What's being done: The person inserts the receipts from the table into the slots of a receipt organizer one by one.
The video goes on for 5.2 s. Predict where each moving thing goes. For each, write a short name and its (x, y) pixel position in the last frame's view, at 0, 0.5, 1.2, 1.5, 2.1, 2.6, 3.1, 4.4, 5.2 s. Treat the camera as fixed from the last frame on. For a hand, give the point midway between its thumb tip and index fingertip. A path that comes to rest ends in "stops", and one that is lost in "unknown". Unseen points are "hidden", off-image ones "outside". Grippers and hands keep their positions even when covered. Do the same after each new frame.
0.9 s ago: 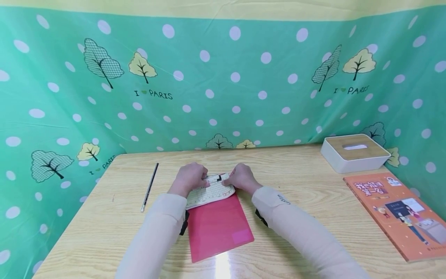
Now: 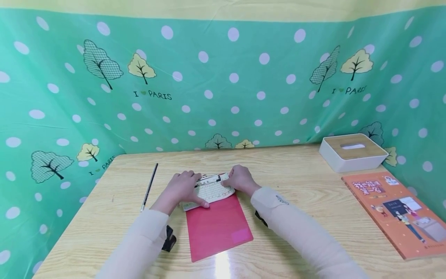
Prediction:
red clipboard: (215, 216) (215, 216) (216, 216) (222, 218) (242, 213) (250, 208) stops
white paper receipt: (210, 191) (210, 191) (210, 191) (215, 192) (237, 187) (243, 184) (242, 185) stops
left hand: (201, 192) (194, 193) (193, 197) (198, 197) (220, 192) (227, 189) stops
right hand: (224, 184) (224, 185) (226, 195) (233, 198) (255, 196) (258, 185) (239, 174) (236, 176) (249, 186)

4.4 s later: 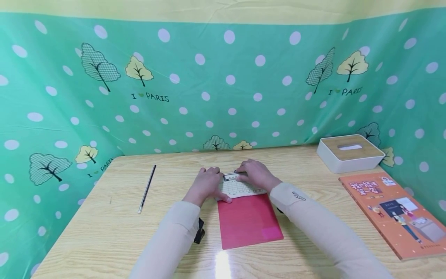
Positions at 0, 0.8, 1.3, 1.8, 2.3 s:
left hand: (224, 190) (224, 191) (226, 204) (226, 200) (227, 197)
right hand: (234, 177) (247, 187) (257, 203) (257, 198) (257, 196)

